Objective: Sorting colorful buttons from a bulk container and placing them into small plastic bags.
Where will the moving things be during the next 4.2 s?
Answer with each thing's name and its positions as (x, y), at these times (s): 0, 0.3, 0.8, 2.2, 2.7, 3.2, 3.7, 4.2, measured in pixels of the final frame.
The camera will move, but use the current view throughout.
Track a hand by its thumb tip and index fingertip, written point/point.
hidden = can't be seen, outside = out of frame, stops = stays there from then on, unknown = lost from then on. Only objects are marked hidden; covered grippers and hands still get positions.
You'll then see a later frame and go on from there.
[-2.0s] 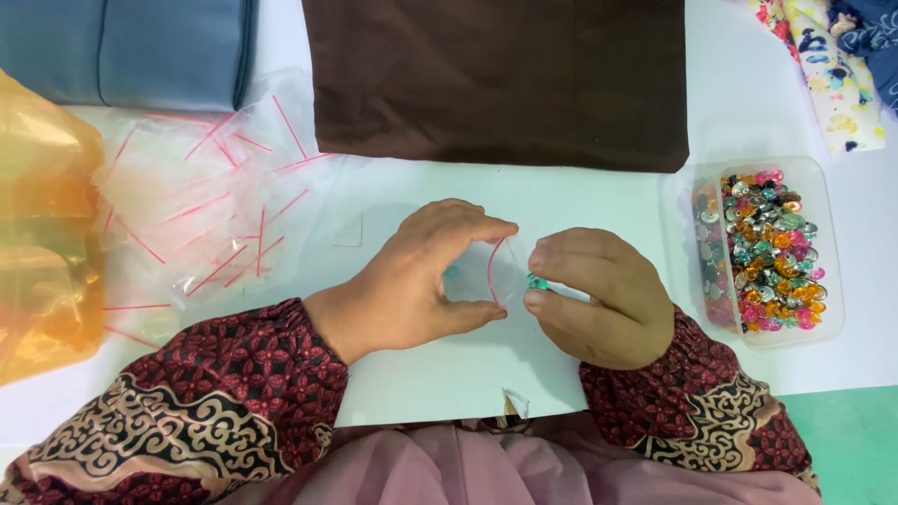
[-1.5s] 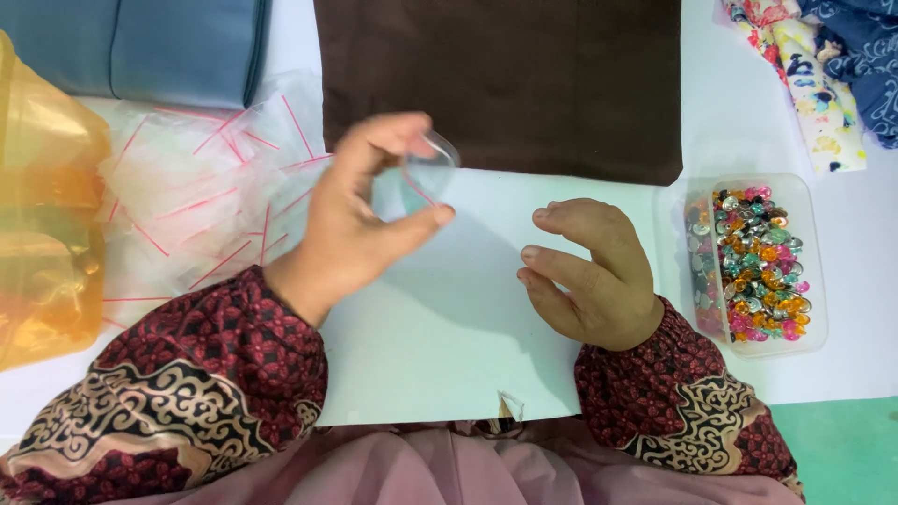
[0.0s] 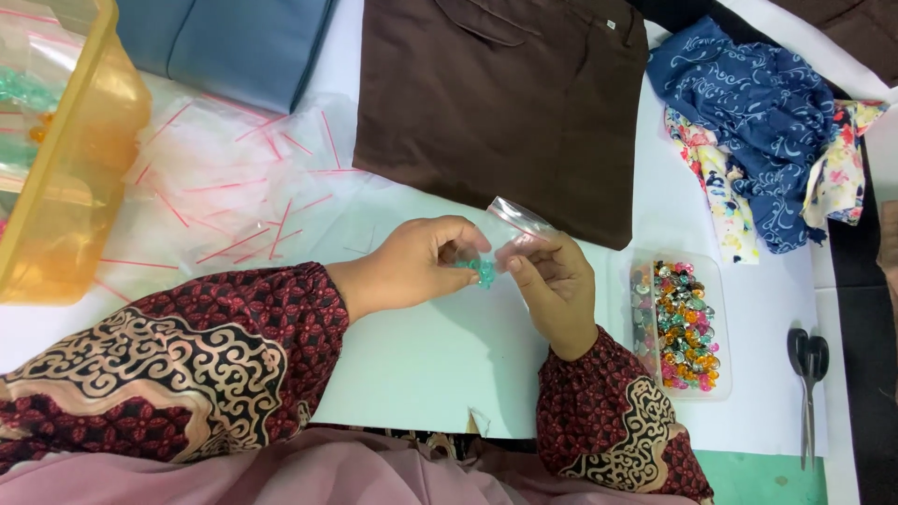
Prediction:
small clear zip bag with red seal: (501, 244) (501, 230) (500, 232) (489, 260) (488, 258) (487, 255) (484, 258) (476, 263)
left hand: (471, 275)/(481, 253) (474, 268)/(478, 240) (468, 270)/(480, 241) (469, 249)/(477, 245) (460, 249)/(475, 247) (465, 250)/(473, 248) (461, 246)/(474, 240) (459, 254)/(471, 254)
right hand: (510, 259)/(516, 247) (487, 281)/(508, 231) (485, 278)/(503, 245) (495, 260)/(496, 255) (502, 261)/(499, 253) (499, 262)/(497, 256) (499, 261)/(495, 255) (503, 253)/(501, 245)

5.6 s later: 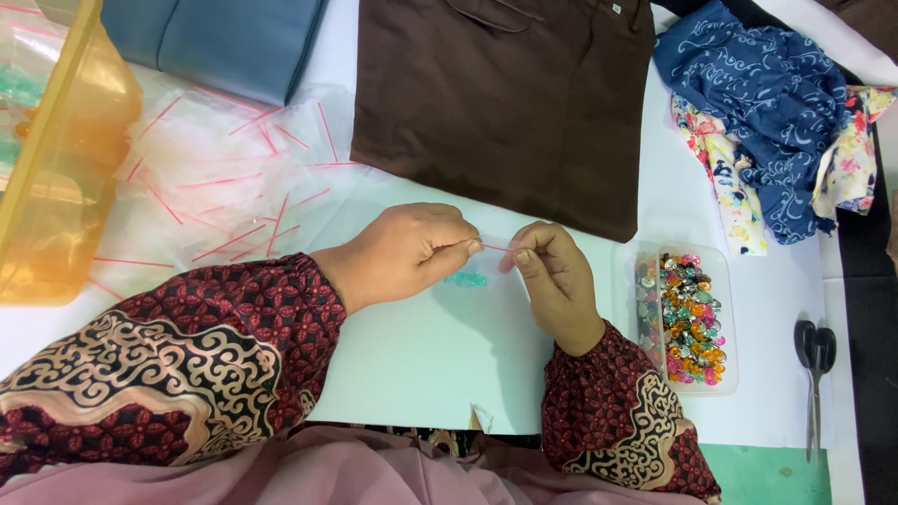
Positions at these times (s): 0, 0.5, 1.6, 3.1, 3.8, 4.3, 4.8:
small clear zip bag with red seal: (480, 262) (488, 239) (470, 245) (456, 250) stops
left hand: (472, 235)/(453, 263) (464, 210)/(474, 224) (448, 264)/(440, 264) (419, 270)/(428, 269) (423, 271)/(429, 270) (426, 270)/(437, 267) (425, 272)/(437, 268)
right hand: (524, 246)/(518, 253) (492, 257)/(492, 251) (481, 263)/(471, 264) (468, 333)/(450, 253) (478, 334)/(469, 250) (470, 335)/(457, 247) (468, 330)/(474, 234)

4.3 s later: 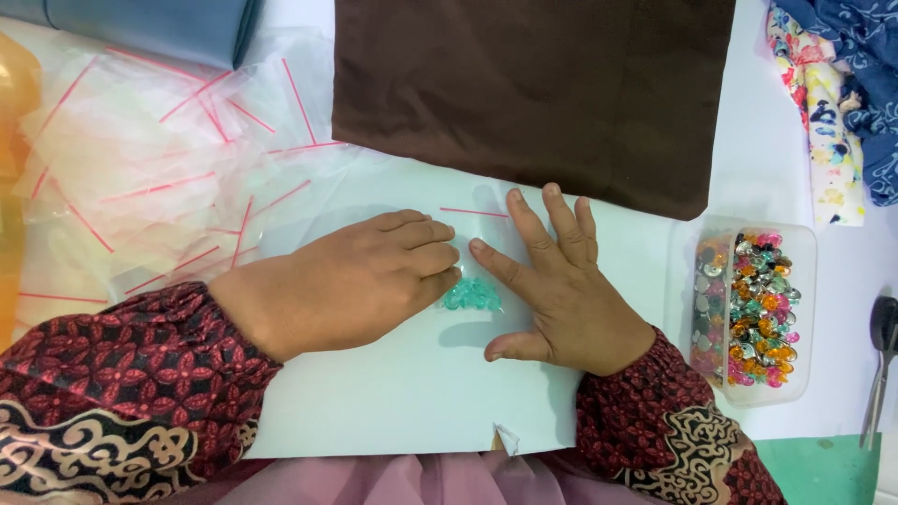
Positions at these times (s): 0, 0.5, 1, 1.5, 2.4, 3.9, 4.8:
small clear zip bag with red seal: (470, 257) (466, 254) (469, 255) (470, 253) (458, 252) (497, 375) outside
left hand: (435, 280)/(448, 275) (433, 284)/(447, 276) (426, 282)/(450, 275) (419, 283)/(451, 277) (403, 274)/(426, 280) (439, 487)/(462, 482) outside
right hand: (489, 357)/(472, 248) (487, 343)/(494, 227) (465, 336)/(468, 220) (477, 326)/(488, 215) (479, 341)/(468, 252) (524, 374)/(484, 319) outside

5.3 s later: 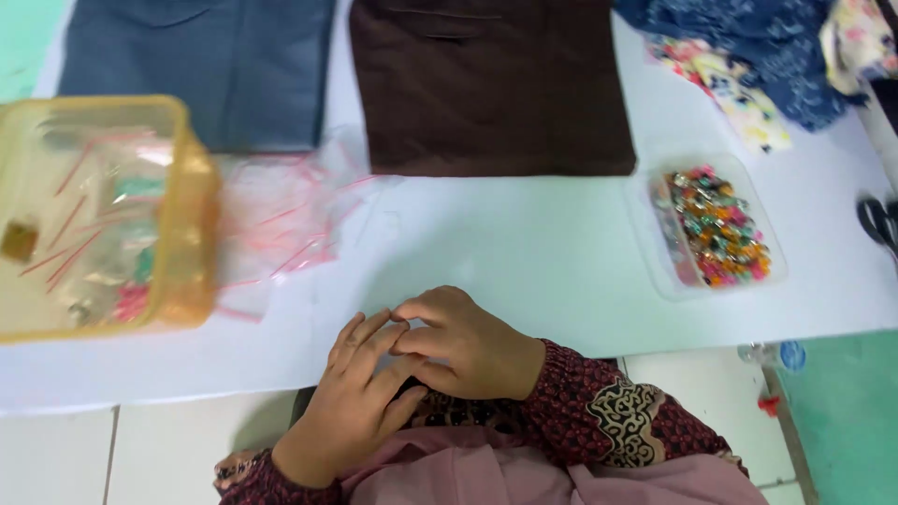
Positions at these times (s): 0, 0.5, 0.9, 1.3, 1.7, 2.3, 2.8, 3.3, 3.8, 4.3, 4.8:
left hand: (420, 385)/(422, 355) (572, 403)/(592, 391) (659, 291)/(686, 257) (666, 271)/(686, 239) (654, 269)/(680, 244) (649, 244)/(684, 241) (646, 245)/(680, 244) (644, 245)/(677, 242) (647, 245)/(672, 243) (641, 249)/(678, 244) (642, 251)/(677, 248)
right hand: (402, 349)/(395, 355) (715, 264)/(709, 227) (712, 274)/(682, 200) (686, 239)/(663, 201) (762, 249)/(739, 240) (725, 227)/(699, 232) (693, 200)/(674, 187) (664, 186)/(654, 175) (726, 216)/(710, 218) (668, 191)/(655, 184) (730, 233)/(703, 226)

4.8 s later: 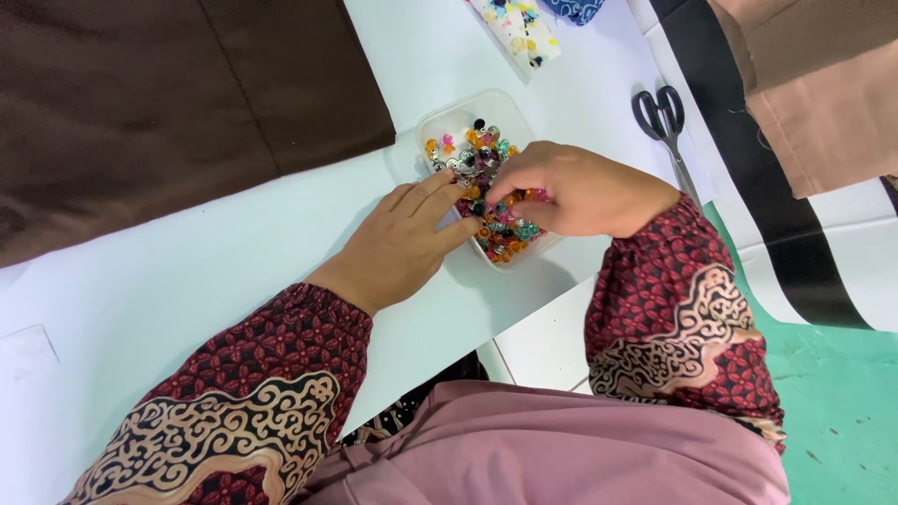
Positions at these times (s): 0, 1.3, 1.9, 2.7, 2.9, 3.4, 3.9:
left hand: (443, 234)/(476, 221) (447, 234)/(479, 216) (476, 228)/(468, 174) (504, 248)/(497, 200) (500, 248)/(495, 199) (502, 248)/(495, 201) (499, 251)/(481, 203)
right hand: (517, 205)/(490, 199) (528, 181)/(503, 185) (569, 136)/(543, 106) (588, 136)/(576, 125) (550, 177)/(540, 142) (562, 160)/(554, 155) (599, 169)/(589, 154)

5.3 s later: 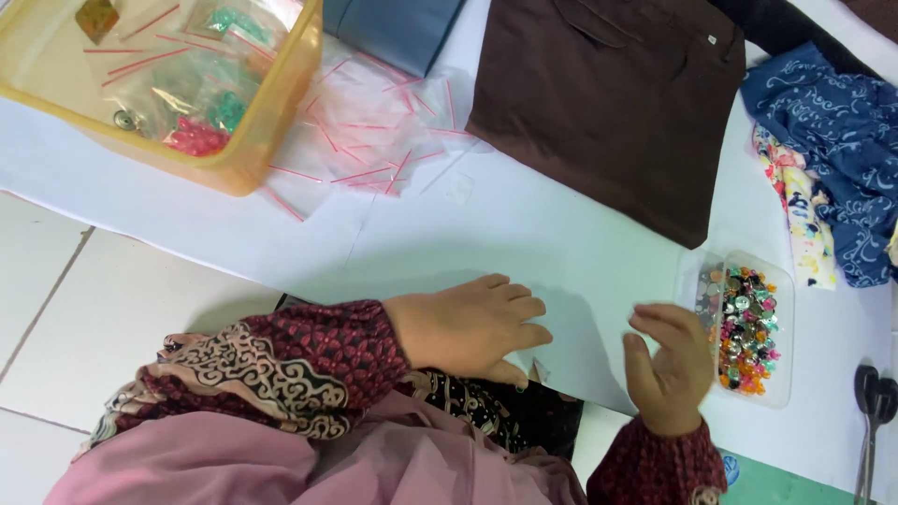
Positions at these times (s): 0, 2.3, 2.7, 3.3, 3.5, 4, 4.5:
pink translucent button: hidden (750, 359) (750, 359) (749, 357) (750, 361) (763, 364) (581, 308)
right hand: (634, 328)/(634, 321) (763, 357)/(775, 341) (757, 347)/(756, 341) (750, 356)/(758, 337) (749, 355)/(756, 342) (754, 355)/(766, 351) (594, 299)/(597, 294)

